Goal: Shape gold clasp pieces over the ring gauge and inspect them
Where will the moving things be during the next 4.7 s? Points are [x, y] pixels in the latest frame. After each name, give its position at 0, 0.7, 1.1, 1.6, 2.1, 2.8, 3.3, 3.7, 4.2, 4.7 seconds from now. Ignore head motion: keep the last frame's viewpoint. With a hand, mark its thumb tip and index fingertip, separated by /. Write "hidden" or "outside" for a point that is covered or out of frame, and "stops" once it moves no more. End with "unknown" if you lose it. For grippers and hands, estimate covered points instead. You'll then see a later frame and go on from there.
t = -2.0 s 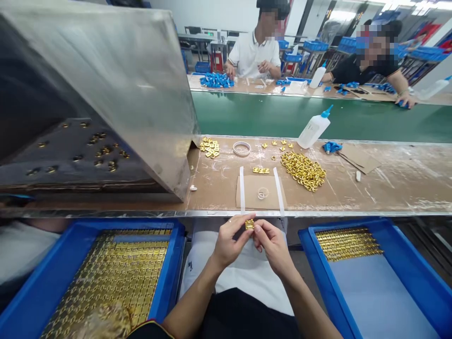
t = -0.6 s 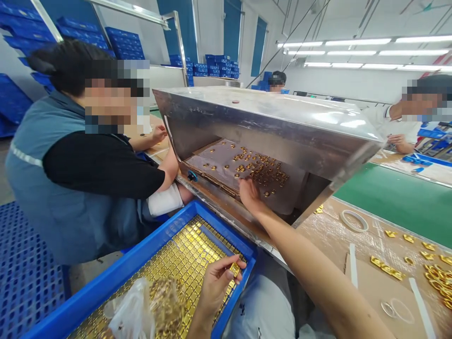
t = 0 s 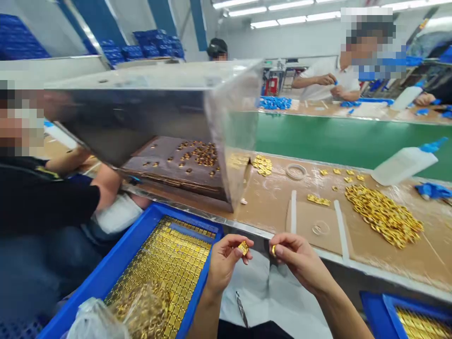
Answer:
square gold clasp plate: [243, 249] [327, 255] [318, 246] [301, 231] [301, 229] [298, 234] [293, 232] [288, 233] [281, 231] [281, 231]
gold clasp ring: [273, 250] [339, 258] [333, 249] [317, 232] [309, 231] [300, 235] [296, 232] [293, 232] [284, 231] [285, 228]
left hand: [242, 249]/[246, 240] [328, 259]/[328, 250] [319, 249]/[319, 242] [301, 231]/[300, 227] [303, 233]/[300, 225] [302, 240]/[299, 232] [295, 236]/[291, 233] [287, 229]/[286, 234] [284, 226]/[284, 239] [287, 226]/[281, 237]
right hand: [270, 247]/[267, 248] [345, 254]/[333, 254] [334, 242]/[323, 244] [318, 228]/[312, 231] [312, 235]/[312, 230] [303, 237]/[299, 236] [296, 233]/[295, 233] [296, 234]/[290, 232] [291, 233]/[281, 228] [289, 231]/[285, 228]

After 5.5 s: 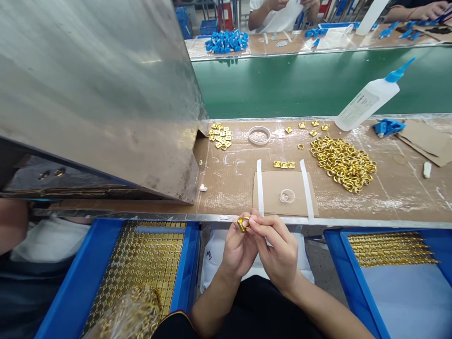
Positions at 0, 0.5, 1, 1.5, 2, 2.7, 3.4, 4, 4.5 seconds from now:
square gold clasp plate: [242, 224] [240, 223] [241, 221] [238, 224] [237, 221] [240, 220] [244, 224] [246, 237] [251, 238]
gold clasp ring: [246, 222] [245, 221] [246, 219] [243, 223] [241, 220] [244, 218] [248, 222] [253, 235] [257, 237]
left hand: [242, 219]/[249, 227] [247, 208]/[243, 219] [246, 211]/[242, 217] [245, 221]/[242, 225] [244, 209]/[241, 220] [244, 206]/[242, 218] [248, 209]/[247, 225] [251, 229]/[254, 236] [252, 230]/[260, 241]
right hand: [254, 227]/[245, 223] [255, 221]/[247, 223] [255, 220]/[246, 216] [252, 226]/[244, 223] [250, 224]/[239, 221] [253, 219]/[245, 215] [257, 225]/[248, 227] [257, 228]/[252, 232] [262, 228]/[256, 237]

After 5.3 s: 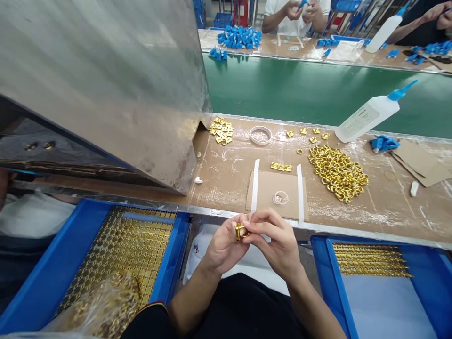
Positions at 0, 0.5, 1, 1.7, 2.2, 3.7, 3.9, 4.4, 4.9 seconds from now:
square gold clasp plate: [238, 232] [242, 231] [242, 229] [243, 223] [238, 225] [235, 227] [233, 229] [236, 240] [238, 238]
gold clasp ring: [244, 232] [248, 231] [247, 228] [248, 221] [243, 224] [241, 227] [239, 228] [242, 242] [244, 238]
left hand: [243, 224]/[243, 234] [247, 225]/[248, 234] [243, 219]/[246, 230] [246, 209]/[247, 227] [239, 212]/[241, 227] [238, 219]/[240, 231] [233, 218]/[238, 234] [235, 234]/[237, 248] [237, 227]/[240, 244]
right hand: [244, 234]/[239, 229] [250, 236]/[247, 225] [254, 230]/[250, 233] [253, 226]/[249, 222] [249, 228]/[244, 223] [246, 230]/[243, 228] [244, 232]/[241, 229] [248, 242]/[244, 247] [250, 238]/[247, 228]

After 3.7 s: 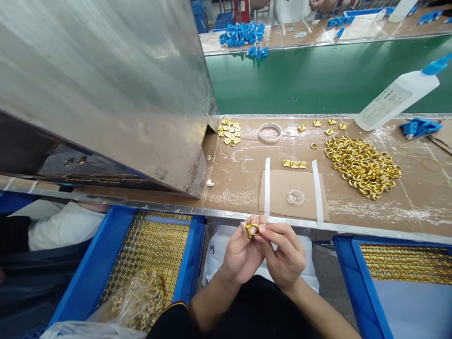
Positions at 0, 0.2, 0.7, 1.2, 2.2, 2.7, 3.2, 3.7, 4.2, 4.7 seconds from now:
square gold clasp plate: [249, 231] [247, 232] [250, 244] [252, 241] [252, 236] [249, 233] [249, 232] [249, 230] stops
gold clasp ring: [254, 230] [252, 231] [256, 246] [258, 242] [257, 236] [255, 234] [255, 231] [254, 229] stops
left hand: [251, 222]/[254, 235] [246, 221]/[252, 237] [249, 238]/[252, 252] [251, 231]/[255, 247] [251, 225]/[257, 242] [251, 224]/[252, 238] [253, 225]/[252, 235] [253, 221]/[252, 233] stops
right hand: [260, 233]/[257, 231] [258, 235]/[255, 233] [263, 246]/[259, 251] [264, 241]/[261, 232] [262, 237]/[255, 230] [261, 234]/[258, 236] [260, 231]/[257, 233] [259, 232]/[257, 234] [260, 230]/[255, 233] [258, 230]/[254, 232]

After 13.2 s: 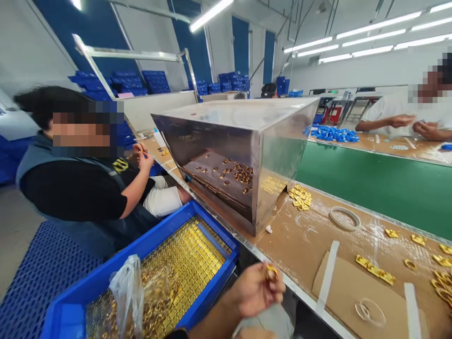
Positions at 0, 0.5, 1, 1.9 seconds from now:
square gold clasp plate: [269, 272] [268, 254] [279, 272] [274, 275]
gold clasp ring: [273, 273] [274, 256] [285, 274] [281, 275]
left hand: [276, 263]/[273, 273] [276, 242]/[268, 260] [285, 258]/[286, 269] [274, 263]/[280, 277]

